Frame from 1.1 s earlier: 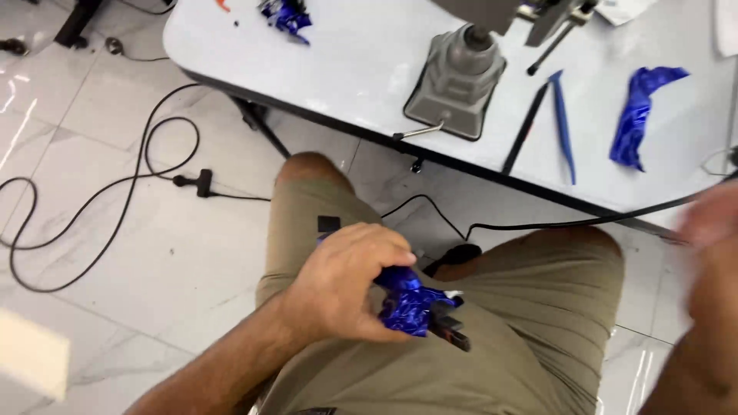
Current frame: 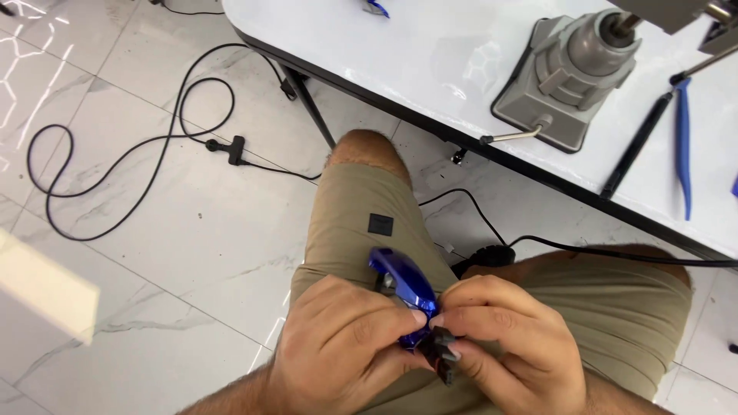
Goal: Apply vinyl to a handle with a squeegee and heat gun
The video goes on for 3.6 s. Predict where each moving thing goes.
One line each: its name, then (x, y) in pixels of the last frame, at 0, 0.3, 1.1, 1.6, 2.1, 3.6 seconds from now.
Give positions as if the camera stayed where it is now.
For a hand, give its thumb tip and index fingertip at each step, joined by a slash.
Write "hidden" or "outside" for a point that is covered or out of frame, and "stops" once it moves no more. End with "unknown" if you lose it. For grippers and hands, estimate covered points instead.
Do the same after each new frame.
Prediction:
blue vinyl-wrapped car door handle: (413, 302) (385, 301) (381, 296) (384, 279) (377, 268) (386, 263)
left hand: (435, 351)/(416, 328) (403, 347)/(384, 318) (402, 343)/(383, 313) (391, 305)/(384, 292) (389, 303)/(383, 289) (399, 297)/(385, 262)
right hand: (444, 346)/(439, 327) (413, 346)/(408, 322) (409, 328)/(406, 322) (411, 300)/(410, 300) (402, 288)/(413, 293) (409, 274)/(406, 276)

